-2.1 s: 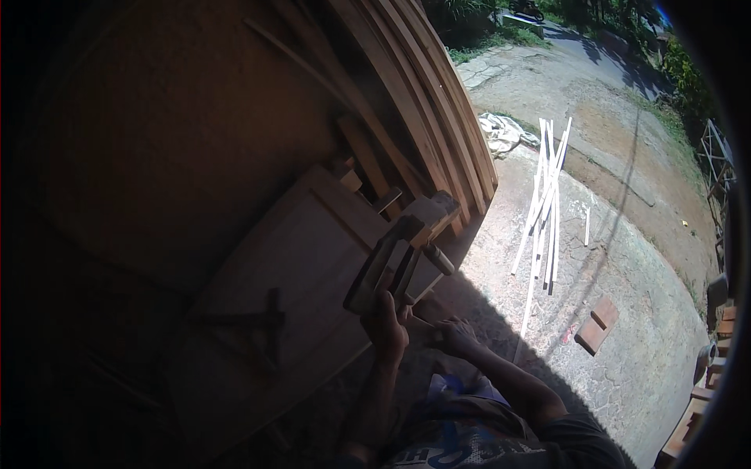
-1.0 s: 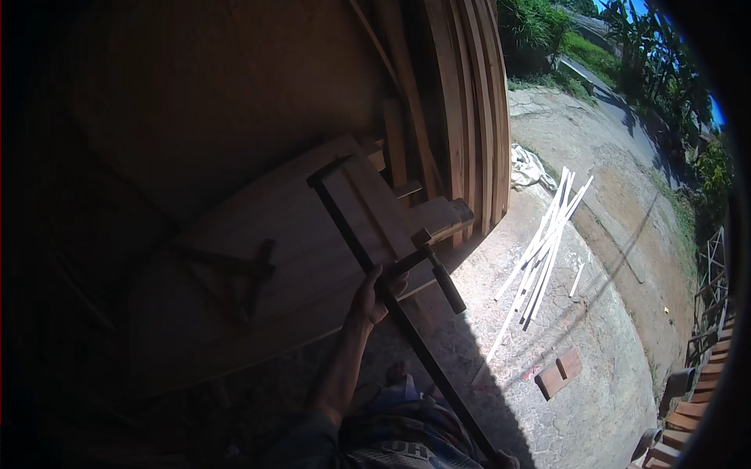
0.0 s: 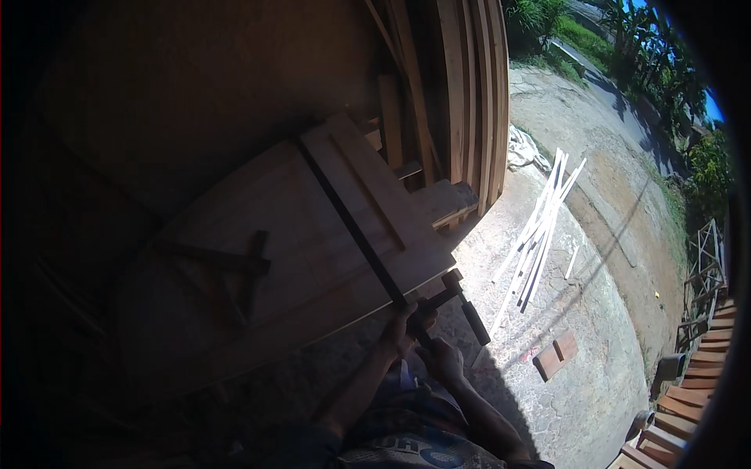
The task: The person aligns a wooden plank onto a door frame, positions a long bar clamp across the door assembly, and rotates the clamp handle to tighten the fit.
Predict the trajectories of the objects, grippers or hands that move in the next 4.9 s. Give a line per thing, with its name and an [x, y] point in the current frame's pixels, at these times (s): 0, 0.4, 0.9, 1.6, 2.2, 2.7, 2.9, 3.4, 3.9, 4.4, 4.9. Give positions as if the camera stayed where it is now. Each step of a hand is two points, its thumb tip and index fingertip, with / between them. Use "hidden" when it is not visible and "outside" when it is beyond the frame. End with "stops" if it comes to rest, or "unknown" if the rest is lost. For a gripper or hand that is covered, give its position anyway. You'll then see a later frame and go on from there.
left hand: [415, 305]/[423, 300] [411, 299]/[420, 298] [407, 298]/[412, 302] [413, 301]/[413, 309] [418, 305]/[418, 313] [414, 307]/[416, 315] [416, 308]/[421, 315] [401, 296]/[407, 302] [401, 294]/[405, 304] [405, 297]/[411, 309] [399, 299]/[408, 309]
right hand: [419, 351]/[430, 350] [406, 332]/[412, 323] [421, 346]/[420, 351] [424, 351]/[427, 355] [430, 353]/[432, 360] [427, 355]/[430, 361] [426, 355]/[429, 360] [422, 356]/[425, 360] [466, 319]/[469, 317] [445, 274]/[438, 280] [438, 274]/[435, 280]

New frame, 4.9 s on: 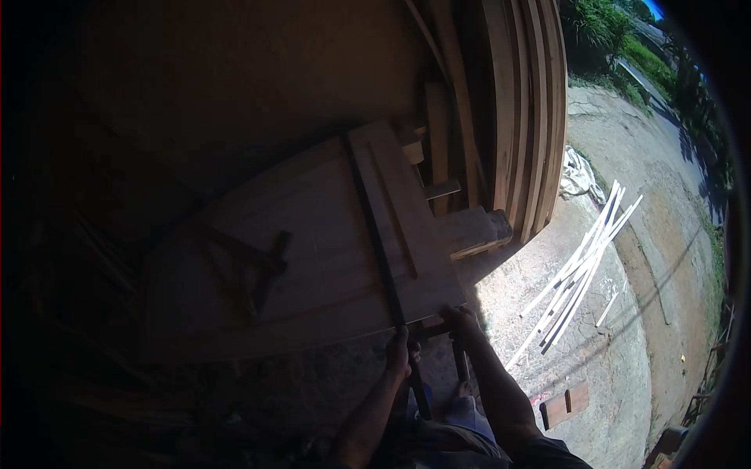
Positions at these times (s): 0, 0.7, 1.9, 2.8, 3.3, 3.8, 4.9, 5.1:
long black metal bar clamp: [380, 252] [381, 260] [382, 266] [381, 262] [381, 264] [381, 266] [464, 343] [448, 334]
left hand: [403, 325]/[411, 337] [401, 327]/[409, 337] [402, 337]/[411, 350] [402, 337]/[410, 349] [401, 337]/[403, 343] [454, 327]/[438, 315] [463, 338]/[452, 311] [460, 338]/[448, 312]
right hand: [447, 308]/[444, 313] [447, 309]/[445, 314] [456, 347]/[452, 347] [450, 347]/[448, 349] [442, 355]/[451, 350] [437, 369]/[449, 351] [464, 372]/[474, 351] [449, 375]/[463, 354]

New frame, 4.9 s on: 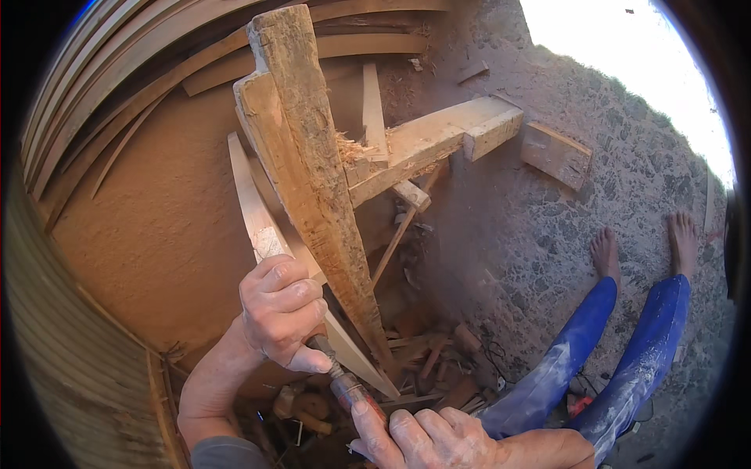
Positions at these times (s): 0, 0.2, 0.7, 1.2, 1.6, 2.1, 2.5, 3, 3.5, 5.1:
long black metal bar clamp: [340, 381] [316, 372] [263, 276] [273, 246] [291, 227] [291, 216] [291, 214] [255, 251] [287, 264] [301, 268]
left hand: [341, 366]/[311, 311] [346, 364]/[316, 314] [357, 352]/[369, 300] [236, 187]/[248, 186] [251, 138]/[256, 136] [261, 116]/[262, 115] [257, 118]/[260, 118] [229, 146]/[229, 139] [404, 365]/[412, 318] [406, 339]/[411, 300]
right hand: [373, 444]/[369, 399] [395, 430]/[383, 393] [415, 384]/[416, 346] [452, 356]/[473, 318] [512, 372]/[536, 353] [512, 391]/[540, 385] [512, 386]/[546, 380] [424, 372]/[438, 357] [420, 358]/[416, 349] [440, 362]/[456, 337]

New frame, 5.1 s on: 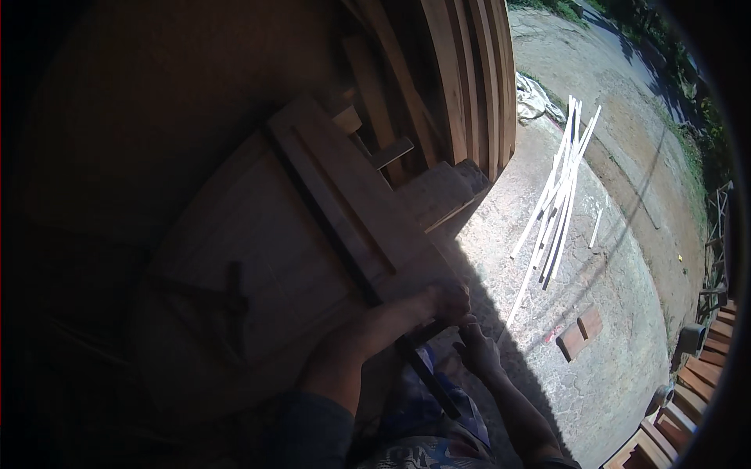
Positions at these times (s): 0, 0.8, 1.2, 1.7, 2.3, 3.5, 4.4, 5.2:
long black metal bar clamp: [350, 265] [450, 463] [450, 463] [351, 276] [356, 279] [366, 261] [361, 282] [358, 291]
left hand: [472, 322]/[451, 314] outside/[479, 441] [384, 447]/[359, 393] [483, 334]/[476, 322] [493, 337]/[492, 336] [496, 330]/[499, 324] [490, 332]/[486, 328] [486, 332]/[469, 330]
right hand: [454, 345]/[462, 334] outside/[532, 408] [479, 442]/[440, 417] [478, 339]/[467, 344] [476, 338]/[460, 345] [485, 326]/[483, 325] [480, 334]/[466, 343] [480, 344]/[463, 351]

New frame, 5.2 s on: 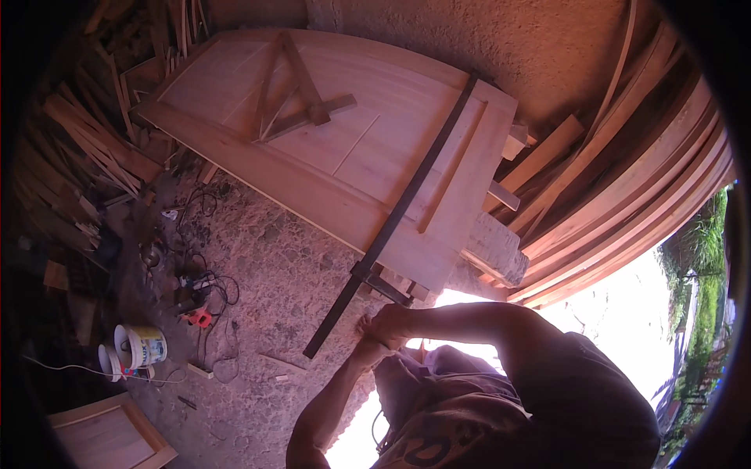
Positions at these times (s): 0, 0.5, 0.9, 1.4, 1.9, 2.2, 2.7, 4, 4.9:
long black metal bar clamp: [401, 205] [415, 206] [410, 197] [409, 205] [403, 208] [395, 219] [379, 259] [379, 259] [400, 204]
left hand: [395, 346]/[387, 331] [404, 351]/[402, 337] [395, 342]/[396, 327] [397, 342]/[394, 329] [389, 337]/[384, 316] [384, 338]/[375, 323] [384, 327]/[377, 314] [385, 335]/[378, 324] [390, 335]/[381, 332]
right hand: [388, 342]/[373, 331] [396, 344]/[380, 331] [390, 336]/[371, 322] [391, 338]/[391, 330] [419, 374]/[420, 354] [415, 404]/[413, 390] [425, 353]/[427, 343] [421, 365]/[423, 355] [406, 312]/[395, 301]

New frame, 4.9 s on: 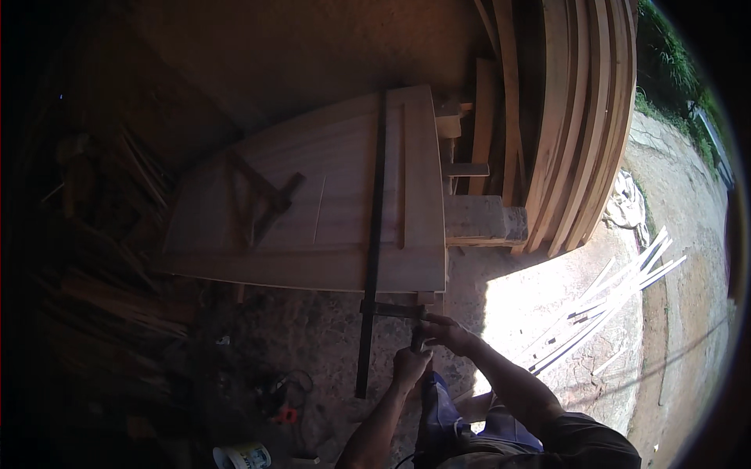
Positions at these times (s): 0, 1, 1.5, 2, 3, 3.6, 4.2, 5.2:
long black metal bar clamp: [374, 240] [366, 226] [371, 216] [440, 228] [370, 237] [368, 240] [373, 236] [375, 232]
left hand: [429, 352]/[423, 354] [410, 303]/[419, 264] [410, 294]/[418, 258] [363, 346]/[409, 268] [421, 357]/[414, 344] [423, 356]/[420, 340] [430, 335]/[422, 342] [431, 322]/[428, 325]
right hand: [425, 326]/[416, 321] [401, 348]/[383, 339] [390, 338]/[393, 333] [434, 407]/[466, 316] [408, 357]/[393, 345] [415, 358]/[394, 334] [424, 358]/[432, 346] [410, 347]/[401, 345]

